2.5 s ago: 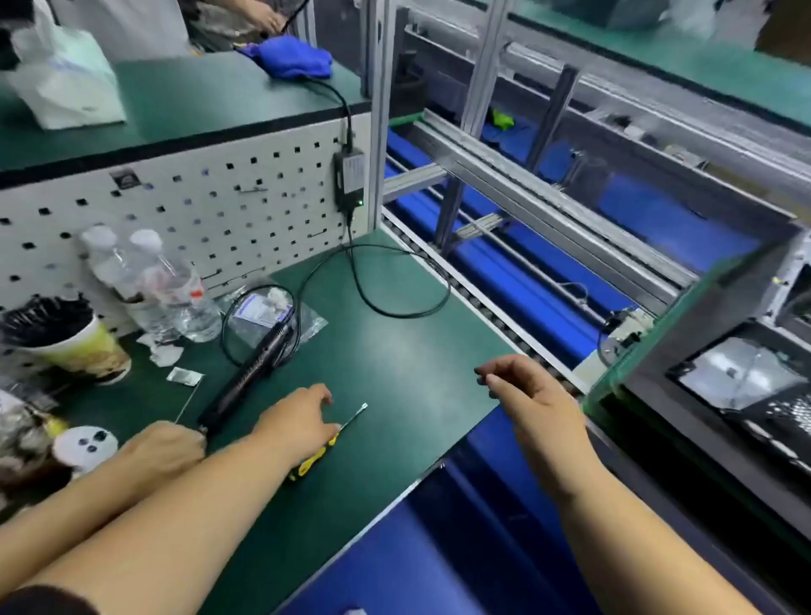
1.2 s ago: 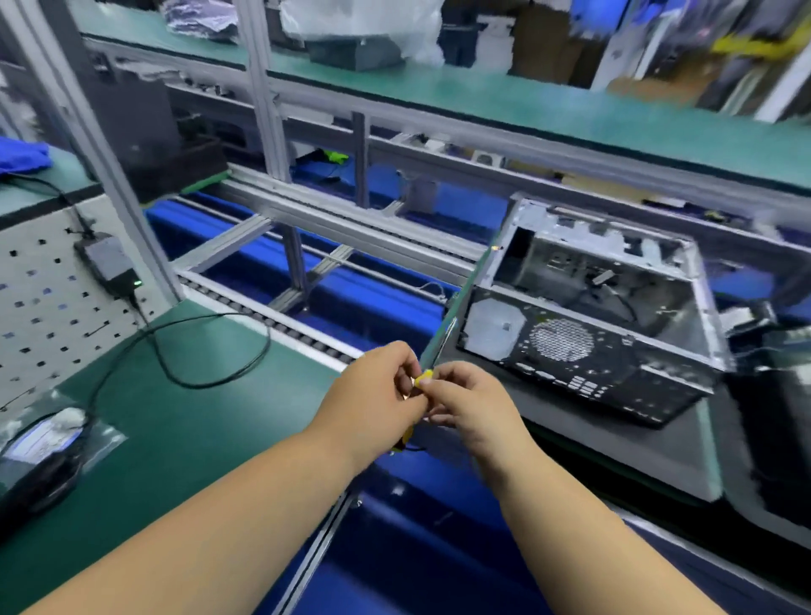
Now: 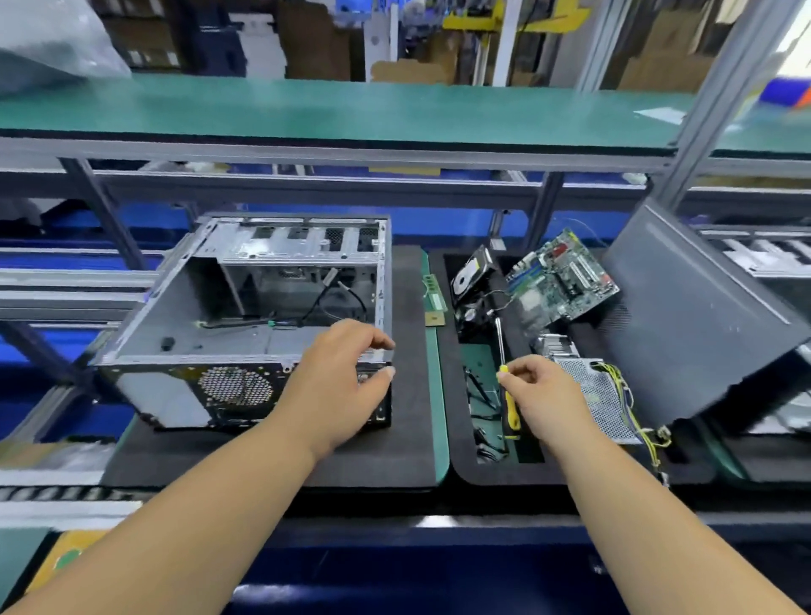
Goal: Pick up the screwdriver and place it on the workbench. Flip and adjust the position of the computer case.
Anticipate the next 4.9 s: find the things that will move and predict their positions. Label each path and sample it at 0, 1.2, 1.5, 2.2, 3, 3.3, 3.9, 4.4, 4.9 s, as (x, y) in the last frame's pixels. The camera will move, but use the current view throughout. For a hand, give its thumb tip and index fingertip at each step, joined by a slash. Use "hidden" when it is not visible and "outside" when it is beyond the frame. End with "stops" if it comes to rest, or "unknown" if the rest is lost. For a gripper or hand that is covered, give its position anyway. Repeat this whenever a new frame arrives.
yellow-handled screwdriver: (506, 378) hidden hidden hidden (508, 398) (508, 398) hidden hidden hidden
open metal computer case: (260, 323) (260, 323) (260, 323) (270, 315) (276, 307) (280, 304) (296, 306) (314, 303) (295, 304)
left hand: (387, 369)/(392, 351) (385, 357)/(391, 336) (271, 338)/(230, 303) (197, 331)/(170, 296) (189, 293)/(172, 254) (239, 306)/(204, 265) (239, 330)/(205, 293) (216, 336)/(208, 283) (154, 293)/(147, 262)
right hand: (498, 369)/(504, 377) (524, 377)/(532, 375) (455, 336)/(454, 334) (340, 326)/(330, 317) (296, 325)/(318, 303) (314, 298)/(331, 274) (366, 277)/(379, 263) (365, 288)/(389, 298) (289, 262)/(292, 269)

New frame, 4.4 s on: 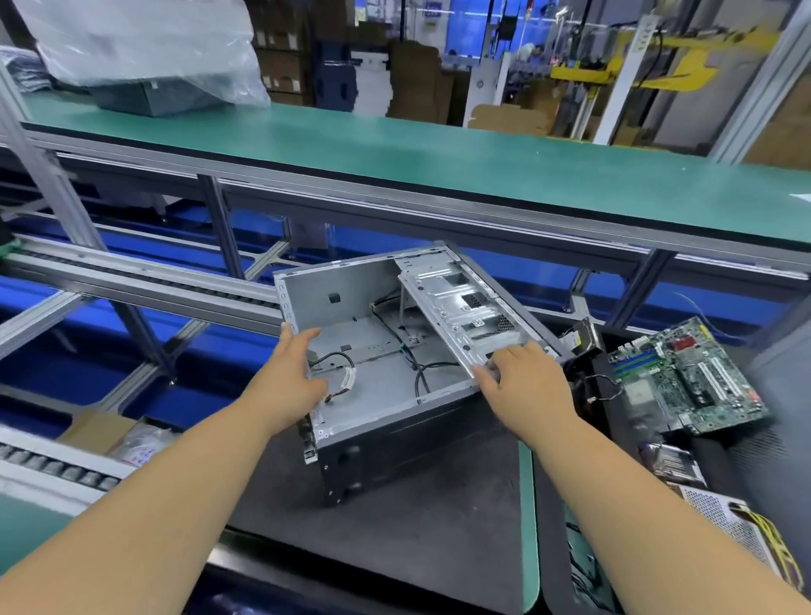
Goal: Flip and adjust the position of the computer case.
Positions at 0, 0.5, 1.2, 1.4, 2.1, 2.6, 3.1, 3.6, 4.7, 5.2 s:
open metal computer case: (412, 361) (361, 349) (359, 315) (370, 309) (370, 304) (348, 320) (332, 337) (408, 348) (401, 347) (383, 327)
left hand: (317, 384)/(318, 326) (270, 330)/(269, 297) (289, 286)/(294, 260) (292, 287)/(296, 261) (289, 291)/(293, 265) (288, 291)/(295, 265) (335, 317)/(347, 293) (463, 349)/(477, 324) (372, 361)/(365, 353) (353, 335)/(355, 334)
right hand: (477, 364)/(497, 378) (403, 322)/(403, 329) (359, 311)/(364, 319) (365, 317)/(368, 321) (370, 320)/(371, 324) (368, 304)/(361, 298) (473, 321)/(465, 309) (602, 414)/(601, 423) (466, 345)/(479, 315) (456, 348)/(485, 324)

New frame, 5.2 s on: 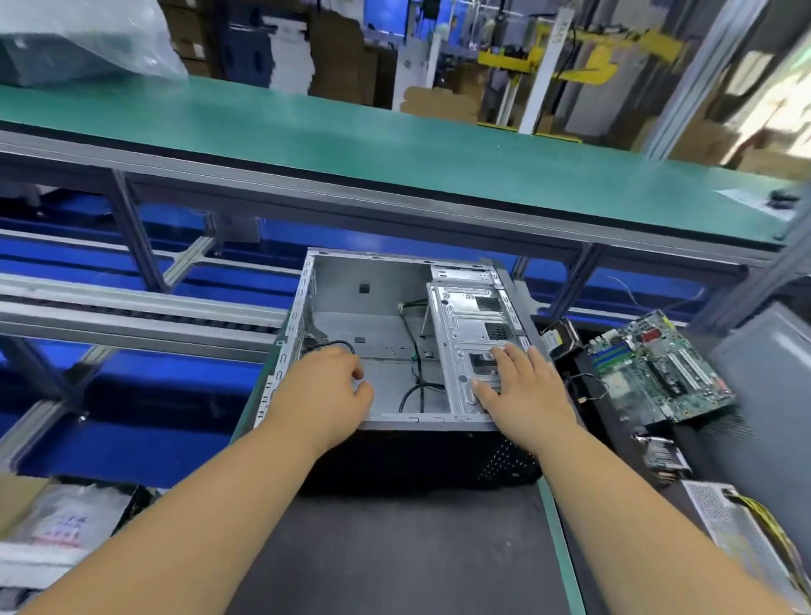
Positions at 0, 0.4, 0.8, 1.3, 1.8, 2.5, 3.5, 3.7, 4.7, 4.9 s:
open metal computer case: (403, 368) (398, 372) (402, 376) (417, 384) (426, 390) (403, 385) (395, 389) (410, 393) (409, 384) (399, 380)
left hand: (362, 376)/(360, 372) (337, 357)/(343, 354) (328, 357)/(336, 341) (367, 406)/(278, 366) (413, 408)/(325, 371) (369, 402)/(325, 341) (303, 379)/(264, 301) (304, 372)/(265, 336) (286, 364)/(274, 365) (278, 352)/(266, 349)
right hand: (475, 376)/(497, 343) (458, 394)/(498, 367) (449, 390)/(492, 373) (485, 355)/(491, 322) (469, 364)/(468, 322) (451, 373)/(469, 332) (406, 375)/(448, 356) (445, 346)/(470, 339) (473, 317)/(485, 328) (481, 326)/(482, 338)

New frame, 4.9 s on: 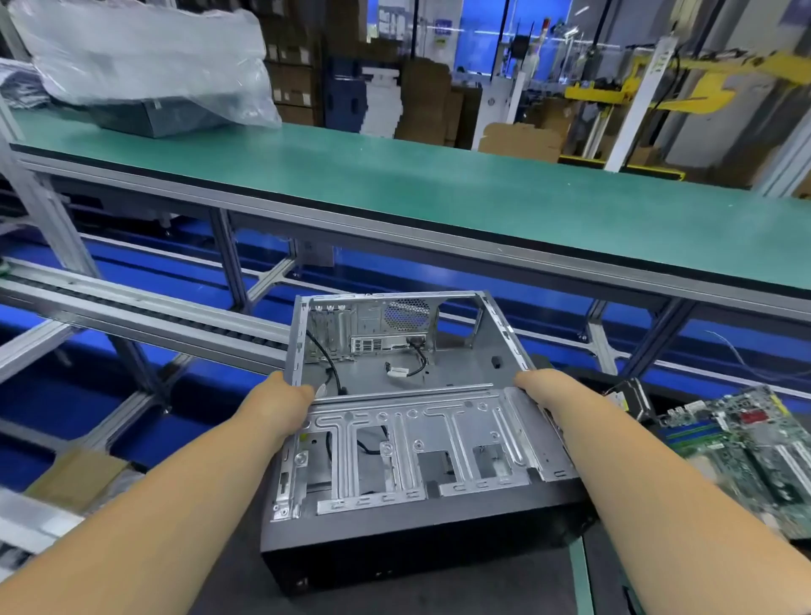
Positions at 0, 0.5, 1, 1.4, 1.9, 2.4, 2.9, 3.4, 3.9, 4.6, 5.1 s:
open metal computer case: (421, 431) (426, 443) (433, 357) (440, 331) (443, 339) (441, 338) (446, 315) (452, 299) (456, 292) (453, 295) (445, 301)
left hand: (302, 386)/(295, 381) (321, 383)/(327, 377) (332, 331)/(337, 299) (331, 321)/(330, 282) (325, 336)/(312, 353) (320, 358)/(324, 361) (330, 345)/(330, 345) (341, 333)/(343, 332) (351, 330)/(348, 328) (349, 348)/(337, 332) (391, 428)/(399, 424)
right hand: (520, 383)/(521, 396) (555, 432)/(557, 440) (559, 383)/(557, 389) (564, 379)/(556, 382) (550, 408)/(545, 412) (546, 428)/(542, 421) (535, 413)/(531, 406) (529, 388)/(527, 382) (530, 377)/(527, 379) (527, 370)/(541, 381) (544, 482)/(537, 475)

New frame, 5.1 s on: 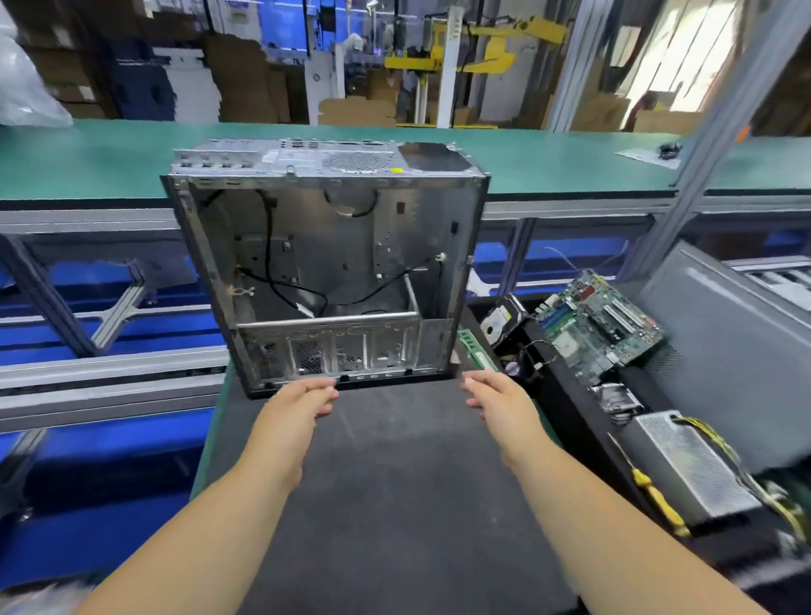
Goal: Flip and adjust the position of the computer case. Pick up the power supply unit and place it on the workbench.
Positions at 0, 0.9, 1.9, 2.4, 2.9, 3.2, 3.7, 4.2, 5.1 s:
gray power supply unit with cables: (691, 467) (679, 465) (705, 425) (617, 438) (441, 473) (382, 493) (395, 490) stops
left hand: (329, 390)/(336, 382) (622, 451)/(630, 444) (620, 447)/(616, 431) (564, 452)/(558, 457) (400, 477)/(366, 467) (317, 502)/(297, 488) (293, 516)/(315, 462) (286, 513)/(312, 472) (275, 504)/(288, 484)
right hand: (467, 383)/(461, 380) (672, 475)/(712, 435) (716, 427)/(729, 373) (640, 430)/(631, 356) (463, 450)/(461, 389) (399, 461)/(414, 422) (414, 453)/(428, 427) (419, 462)/(425, 432) (444, 420)/(443, 421)

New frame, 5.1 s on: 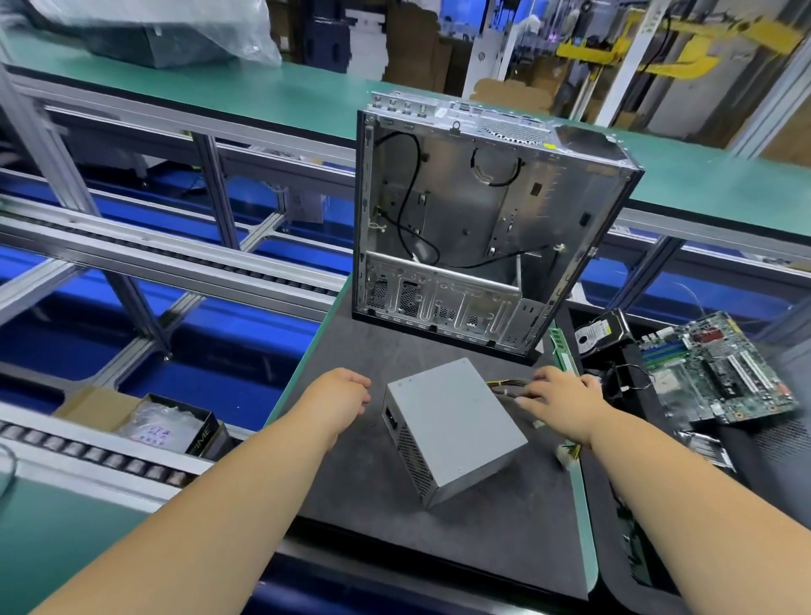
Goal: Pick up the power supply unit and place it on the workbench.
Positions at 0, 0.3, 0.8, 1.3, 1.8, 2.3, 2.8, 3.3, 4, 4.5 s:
yellow-handled screwdriver: (714, 546) (714, 546) (714, 546) (714, 546) (721, 555) (682, 479) (618, 435) (486, 373) (380, 310) (349, 345)
gray power supply unit with cables: (450, 429) (452, 429) (439, 422) (441, 420) (445, 423) (441, 422) (445, 425) (445, 425) (417, 423) (417, 423)
left hand: (360, 395)/(372, 386) (430, 407)/(401, 397) (498, 432)/(440, 380) (533, 430)/(453, 382) (546, 437)/(456, 381) (479, 418)/(456, 383) (390, 403)/(361, 391) (348, 368)/(349, 380) (376, 347)/(379, 337) (347, 364)/(335, 366)
right hand: (516, 392)/(513, 395) (541, 401)/(534, 380) (643, 460)/(636, 453) (674, 473)/(679, 463) (674, 510)/(694, 494) (665, 474)/(653, 466) (591, 432)/(596, 440) (464, 379)/(487, 387) (407, 293)/(386, 294) (421, 330)/(432, 326)

